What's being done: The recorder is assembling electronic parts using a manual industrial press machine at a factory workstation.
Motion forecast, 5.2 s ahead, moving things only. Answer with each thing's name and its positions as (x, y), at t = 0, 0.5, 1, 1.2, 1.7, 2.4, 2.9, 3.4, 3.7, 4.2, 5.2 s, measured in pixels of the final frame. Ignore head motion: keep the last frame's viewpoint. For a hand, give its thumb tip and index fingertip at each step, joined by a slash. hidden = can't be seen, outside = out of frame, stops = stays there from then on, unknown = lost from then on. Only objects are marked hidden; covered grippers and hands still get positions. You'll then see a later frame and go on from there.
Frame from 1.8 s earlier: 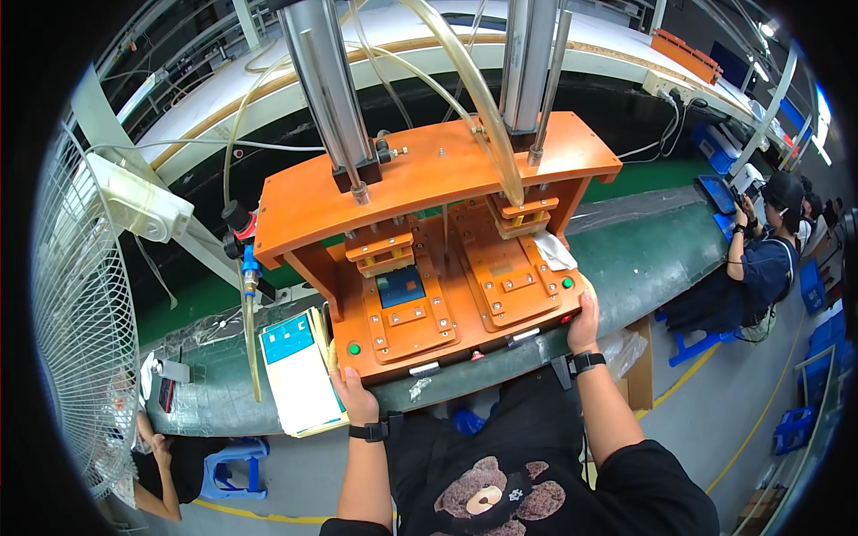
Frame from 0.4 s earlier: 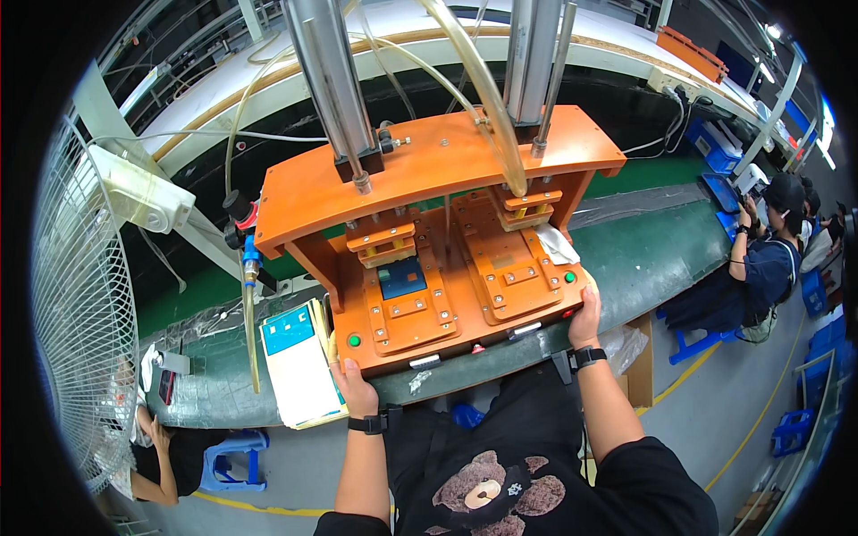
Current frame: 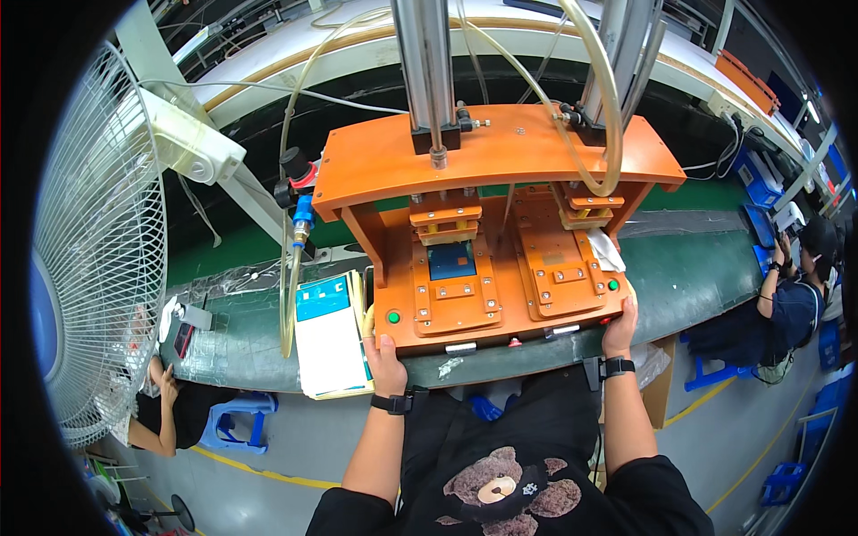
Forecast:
left hand: (378, 337)/(374, 319) (386, 335)/(376, 312) (395, 333)/(381, 309) (390, 338)/(379, 314) (382, 336)/(376, 315) (384, 335)/(377, 314) (383, 335)/(377, 314) (371, 334)/(375, 317) stops

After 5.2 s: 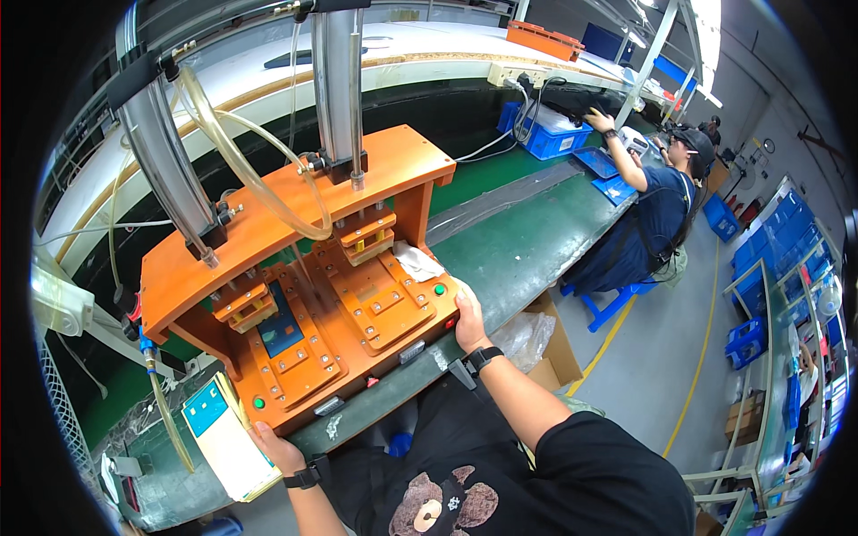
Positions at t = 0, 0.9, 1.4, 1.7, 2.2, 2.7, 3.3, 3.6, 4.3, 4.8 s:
left hand: (254, 425)/(255, 409) (253, 427)/(255, 411) (264, 422)/(260, 408) (251, 420)/(252, 406) (249, 417)/(250, 404) (248, 418)/(250, 406) (250, 418)/(251, 405) (250, 419)/(251, 405) (245, 420)/(248, 408) (236, 425)/(227, 403)
right hand: (460, 291)/(446, 278) (456, 292)/(446, 279) (465, 291)/(455, 279) (456, 292)/(445, 279) (452, 294)/(443, 279) (450, 293)/(440, 279) (451, 293)/(442, 278) (451, 293)/(442, 279) (446, 288)/(434, 280) (400, 204)/(394, 195)

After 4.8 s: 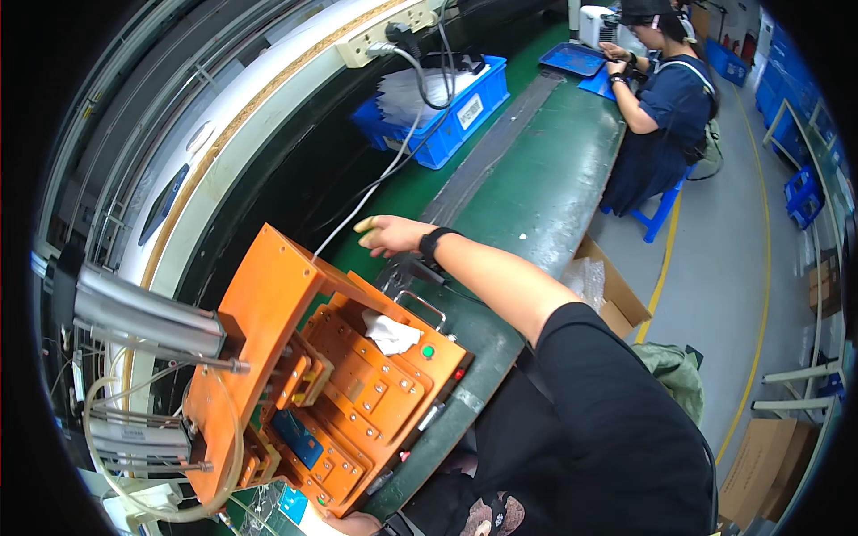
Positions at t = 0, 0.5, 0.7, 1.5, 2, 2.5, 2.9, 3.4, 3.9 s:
black plastic housing frame: hidden hidden hidden (425, 78) (444, 65) (514, 150) (455, 414) (355, 455) (332, 446)
black power cable: (416, 147) (394, 186) (402, 188) (375, 176) stops
left hand: (320, 507)/(308, 490) (326, 510)/(319, 493) (327, 509)/(319, 494) (323, 452)/(317, 441) (319, 454)/(312, 445) (326, 504)/(315, 492) outside/(380, 525) (390, 513)/(342, 490) (336, 490)/(310, 459)
right hand: (364, 244)/(357, 232) (330, 230)/(323, 231) (352, 233)/(343, 234) (465, 91)/(473, 82) (449, 71)/(457, 77) (541, 165)/(523, 173) (523, 474)/(474, 465) (393, 482)/(370, 489) (458, 466)/(442, 466)

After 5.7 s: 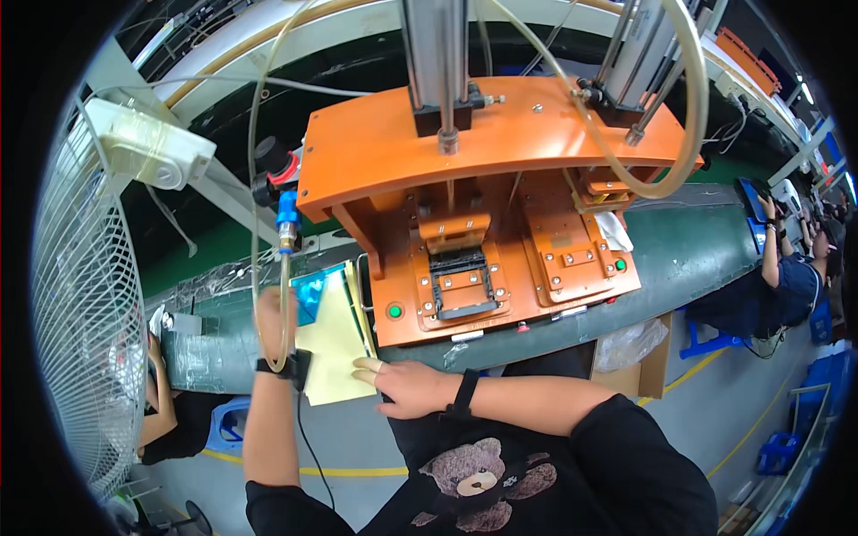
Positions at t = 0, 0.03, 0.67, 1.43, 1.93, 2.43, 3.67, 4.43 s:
black plastic housing frame: (461, 281) (461, 281) (440, 266) (682, 178) (613, 87) (618, 93) (618, 93) hidden
blue adhesive film sheet: (311, 295) (304, 297) (377, 457) (379, 255) (383, 272) (386, 288) hidden (390, 263)
left hand: (290, 303)/(289, 303) (268, 303)/(269, 303) (335, 434)/(329, 431) (342, 231)/(343, 211) (327, 236)/(321, 222) (336, 225)/(328, 214) (330, 284)/(332, 272) (347, 215)/(348, 209)
right hand: (380, 410)/(355, 378) (379, 410)/(356, 378) (477, 309)/(470, 296) (694, 215)/(685, 207) (628, 108)/(624, 119) (591, 178)/(585, 180) (566, 170)/(555, 168) (635, 213)/(627, 208)

